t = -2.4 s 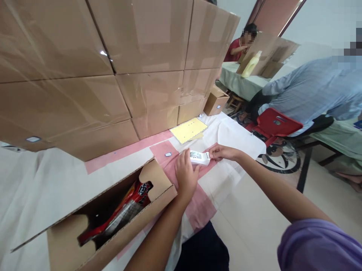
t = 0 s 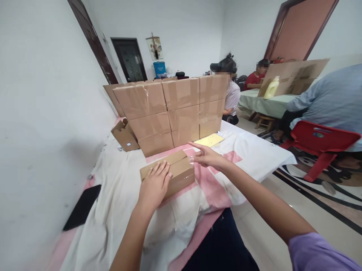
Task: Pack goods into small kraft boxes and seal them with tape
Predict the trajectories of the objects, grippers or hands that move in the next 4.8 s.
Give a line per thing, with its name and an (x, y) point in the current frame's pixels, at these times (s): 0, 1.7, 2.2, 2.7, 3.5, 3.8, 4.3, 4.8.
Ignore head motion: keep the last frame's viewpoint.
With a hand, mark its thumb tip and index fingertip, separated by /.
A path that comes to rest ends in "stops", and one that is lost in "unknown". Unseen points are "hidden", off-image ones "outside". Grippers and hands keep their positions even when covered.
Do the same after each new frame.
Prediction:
piece of clear tape: (192, 157) (175, 162) (175, 162) hidden hidden hidden hidden hidden
left hand: (169, 174)/(171, 165) (175, 177)/(170, 164) (175, 177)/(169, 163) (175, 178)/(169, 164) (175, 180)/(171, 166) (177, 184)/(175, 166) (180, 184)/(176, 168) (179, 185)/(178, 172)
right hand: (191, 160)/(187, 143) (170, 164)/(175, 163) (173, 163)/(175, 165) (174, 169)/(179, 169) (184, 186)/(176, 169) (187, 195)/(181, 177) (189, 198)/(181, 178) (187, 198)/(181, 178)

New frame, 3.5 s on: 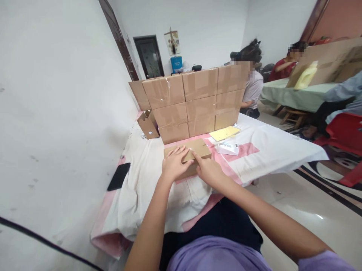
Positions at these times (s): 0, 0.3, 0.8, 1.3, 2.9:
left hand: (192, 160)/(189, 149) (194, 163)/(192, 150) (196, 165)/(193, 152) (195, 165)/(195, 155) (149, 153)/(143, 151)
right hand: (199, 166)/(193, 152) (203, 173)/(197, 158) stops

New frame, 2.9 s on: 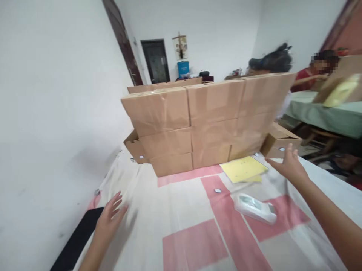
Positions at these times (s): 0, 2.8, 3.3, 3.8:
kraft box for tube: hidden hidden (184, 227) (176, 244)

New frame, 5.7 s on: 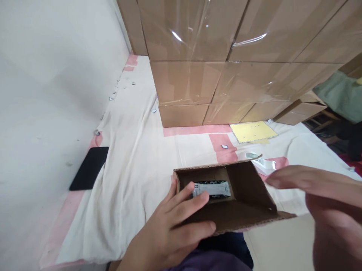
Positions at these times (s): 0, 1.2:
kraft box for tube: (226, 197) (213, 186)
left hand: (192, 223)/(210, 222) (208, 202)/(217, 183)

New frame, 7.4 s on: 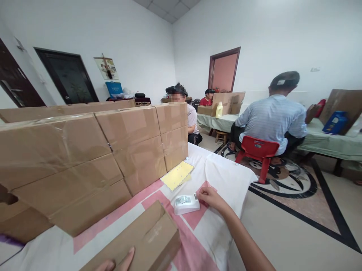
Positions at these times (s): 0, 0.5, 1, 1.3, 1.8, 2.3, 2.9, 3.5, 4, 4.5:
kraft box for tube: hidden hidden hidden (132, 267) outside (145, 260) (142, 259) (137, 263) (145, 257) (148, 258)
piece of clear tape: hidden hidden hidden (206, 204) (176, 228) (151, 231) (147, 221) hidden hidden hidden
right hand: (197, 196)/(200, 199) (197, 196)/(200, 198) (199, 200)/(202, 199) (204, 199)/(207, 203) (177, 231)/(175, 220) (148, 229)/(157, 233) (143, 232)/(150, 233) (140, 226)/(145, 225) (144, 237)/(149, 237) unknown

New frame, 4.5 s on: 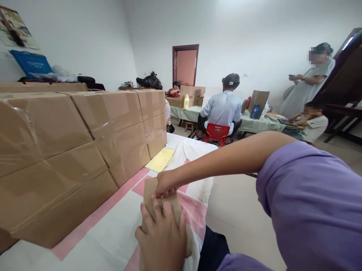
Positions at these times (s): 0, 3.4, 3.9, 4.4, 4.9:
kraft box for tube: (163, 211) hidden (155, 246) (160, 238) (172, 228)

